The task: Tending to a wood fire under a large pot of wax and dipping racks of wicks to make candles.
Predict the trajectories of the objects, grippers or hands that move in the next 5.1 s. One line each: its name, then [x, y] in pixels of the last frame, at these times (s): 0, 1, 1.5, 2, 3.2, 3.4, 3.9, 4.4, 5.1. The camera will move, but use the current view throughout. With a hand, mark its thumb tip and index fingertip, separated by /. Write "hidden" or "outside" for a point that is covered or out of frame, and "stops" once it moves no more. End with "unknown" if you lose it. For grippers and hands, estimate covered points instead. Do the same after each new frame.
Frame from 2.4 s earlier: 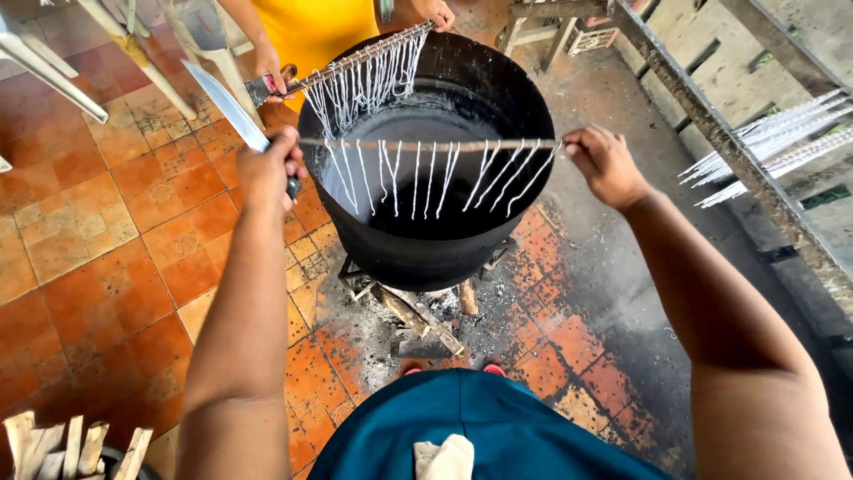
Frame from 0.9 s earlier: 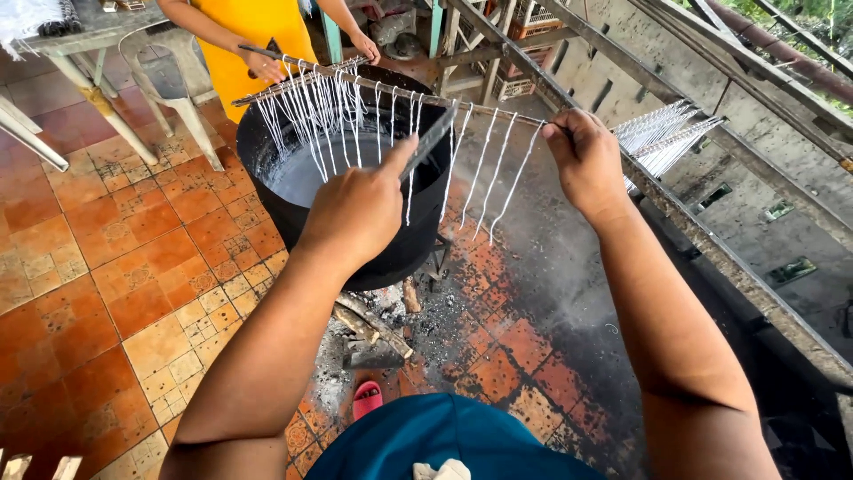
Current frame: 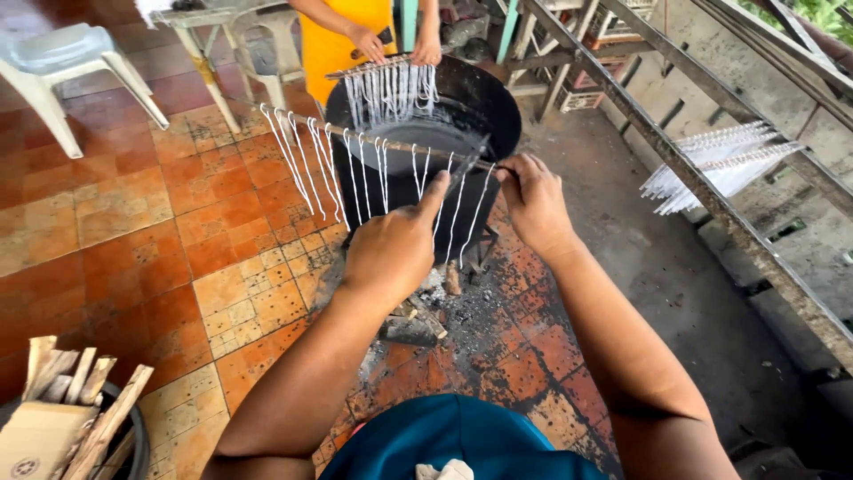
kitchen knife with black handle: [461, 171] [236, 172] [242, 200] [302, 265] [266, 178] [265, 185] [298, 244] [245, 204] [274, 183]
wooden rod with hanging white wicks: [381, 143] [208, 151] [215, 147] [215, 121] [258, 159] [263, 157] [262, 133] [296, 151] [305, 174]
left hand: [417, 238]/[441, 179] [208, 234]/[218, 185] [206, 256]/[222, 212] [272, 301]/[293, 276] [231, 235]/[244, 191] [230, 240]/[243, 196] [280, 280]/[297, 250] [213, 260]/[229, 220] [240, 238]/[255, 196]
right hand: [501, 171]/[501, 169] [356, 180]/[357, 182] [361, 178]/[360, 182] [370, 162]/[367, 164] [396, 191]/[394, 194] [400, 190]/[397, 193] [410, 177]/[406, 180] [426, 189]/[423, 193] [434, 207]/[430, 212]

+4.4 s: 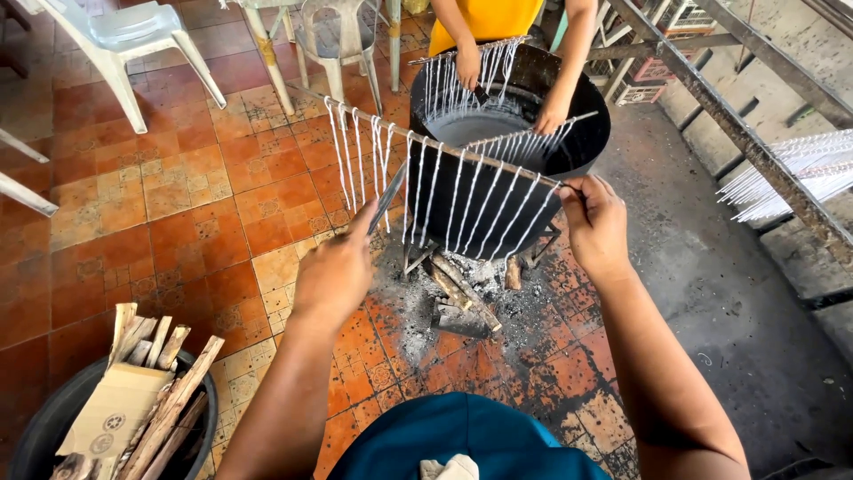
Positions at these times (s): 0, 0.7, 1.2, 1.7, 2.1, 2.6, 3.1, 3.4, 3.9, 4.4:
kitchen knife with black handle: [388, 196] [420, 176] [409, 175] [380, 190] [402, 212] [367, 222] [435, 178] [426, 172] [417, 162] [430, 168]
wooden rod with hanging white wicks: [433, 144] [439, 167] [438, 166] [443, 162] [454, 144] [472, 158] [478, 172] stops
left hand: [359, 249]/[369, 210] [385, 230]/[398, 188] [374, 227]/[383, 186] [354, 231]/[363, 196] [375, 252]/[392, 223] [347, 261]/[357, 229] [397, 226]/[413, 187] [392, 216]/[405, 178] [385, 207]/[397, 169] [393, 211]/[406, 171]
right hand: [566, 188]/[562, 193] [573, 208]/[567, 212] [573, 209]/[567, 213] [580, 207]/[573, 210] [598, 200]/[589, 205] [610, 211]/[603, 216] [614, 228]/[607, 231] [616, 228]/[608, 232] [618, 228]/[611, 233] [620, 229]/[615, 234]

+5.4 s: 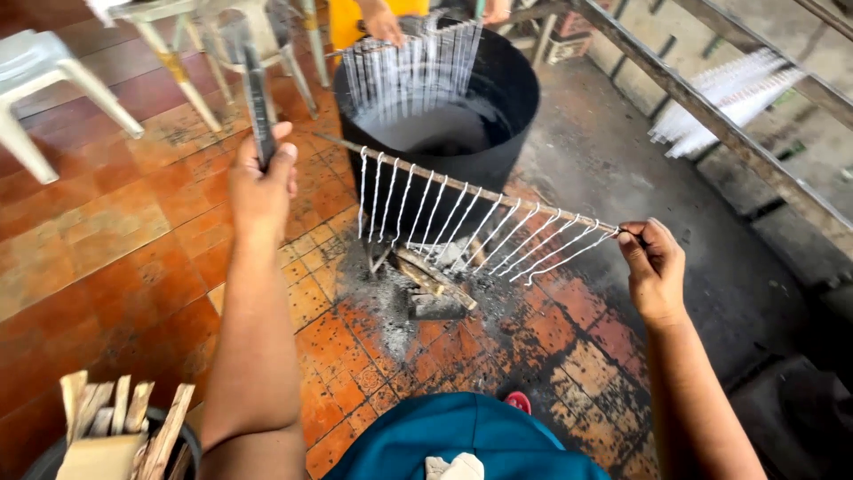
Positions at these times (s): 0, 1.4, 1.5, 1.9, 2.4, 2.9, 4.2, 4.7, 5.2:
kitchen knife with black handle: [259, 107] [736, 5] outside outside hidden hidden hidden [608, 283] [601, 443]
wooden rod with hanging white wicks: [473, 189] outside outside outside [781, 134] [736, 123] [740, 113] [740, 113] hidden
left hand: [292, 152]/[291, 130] [743, 46]/[741, 51] [778, 17]/[777, 24] [852, 6]/[845, 9] [732, 125]/[728, 124] [705, 129]/[702, 128] [680, 156]/[675, 169] [630, 297]/[622, 308] [630, 448]/[612, 450]
right hand: [626, 232]/[619, 237] outside outside outside outside/[848, 121] [792, 97]/[792, 101] [847, 83]/outside [715, 168]/[709, 148] [644, 332]/[629, 333]

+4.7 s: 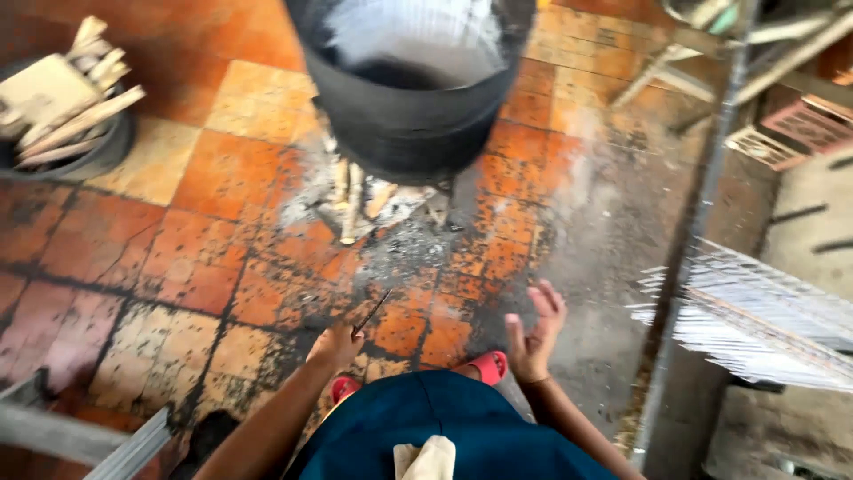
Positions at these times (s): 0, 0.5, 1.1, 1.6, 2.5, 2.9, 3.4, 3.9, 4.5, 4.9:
kitchen knife with black handle: [369, 315] [163, 375] [56, 243] [73, 148] [250, 208] [252, 226] [248, 226] [251, 222] [246, 207] [297, 210]
thick tapered log: [381, 200] [381, 200] [381, 200] [381, 200] [381, 200] [381, 197] [375, 197] [367, 196] [366, 191] [365, 198]
left hand: [362, 341]/[354, 343] [163, 399]/[171, 390] [66, 264]/[65, 266] [71, 169]/[70, 165] [246, 216]/[252, 215] [249, 233]/[251, 233] [242, 234]/[244, 234] [243, 231]/[249, 231] [244, 217]/[242, 214] [306, 199]/[307, 202]
right hand: [511, 314]/[532, 290] [257, 345]/[254, 335] [133, 245]/[140, 242] [156, 211]/[174, 206] [361, 206]/[379, 218] [382, 210]/[382, 212] [382, 210]/[376, 215] [372, 213]/[377, 214] [369, 208]/[378, 207] [387, 265]/[387, 265]

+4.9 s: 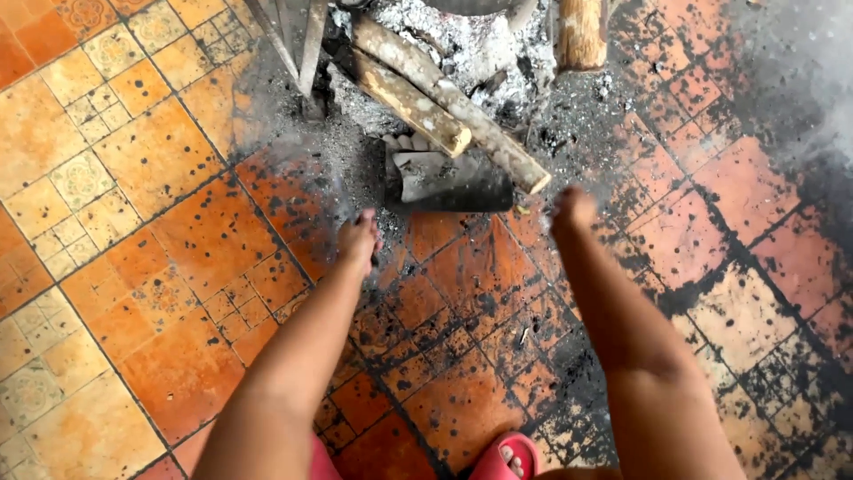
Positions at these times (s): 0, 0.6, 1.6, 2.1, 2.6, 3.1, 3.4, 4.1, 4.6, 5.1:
kitchen knife with black handle: [372, 247] [397, 200] [344, 259] [262, 264] [273, 263] [285, 247] [337, 168] [432, 20] [403, 140] [553, 263]
thick tapered log: [581, 32] [581, 32] [589, 72] [645, 14] [627, 32] [616, 46] [622, 54] stops
curved grey tile piece: [450, 180] [470, 185] [457, 237] stops
left hand: [369, 216]/[370, 221] [415, 206]/[418, 214] [359, 265]/[359, 267] [284, 279]/[298, 271] [287, 279]/[300, 274] [293, 263]/[299, 257] [343, 202]/[344, 178] [435, 59]/[426, 25] [401, 172]/[394, 144] [446, 108]/[457, 120]
right hand: [568, 186]/[562, 188] [532, 183]/[528, 190] [578, 136]/[593, 141] [654, 69]/[675, 72] [650, 90]/[660, 99] [633, 90]/[657, 96] [590, 195]/[629, 187] [492, 275]/[500, 249] [473, 255]/[472, 243] [557, 254]/[534, 247]

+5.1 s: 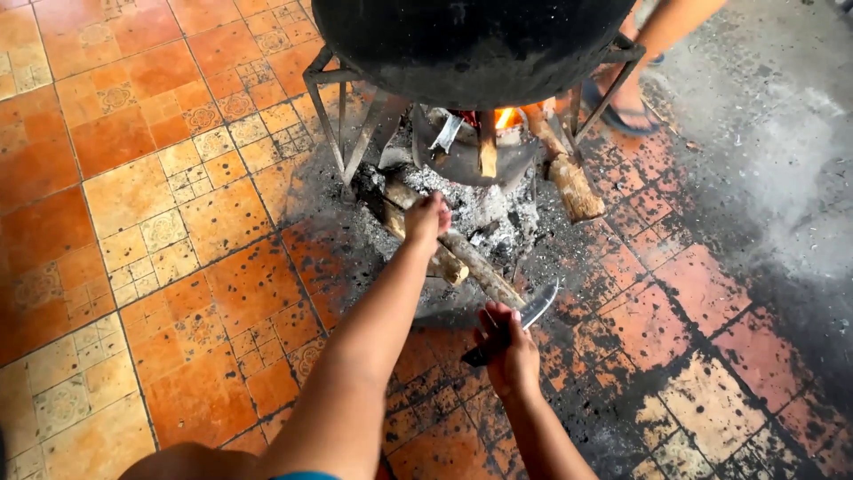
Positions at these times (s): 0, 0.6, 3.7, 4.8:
kitchen knife with black handle: [514, 324] [527, 340] [391, 341] [472, 294]
long split firewood piece: hidden hidden outside [444, 145]
left hand: [437, 198]/[445, 208] [435, 159]/[438, 163] outside [428, 168]/[430, 179]
right hand: [517, 317]/[499, 309] [530, 327]/[511, 318] [373, 355]/[382, 353] [452, 288]/[452, 285]

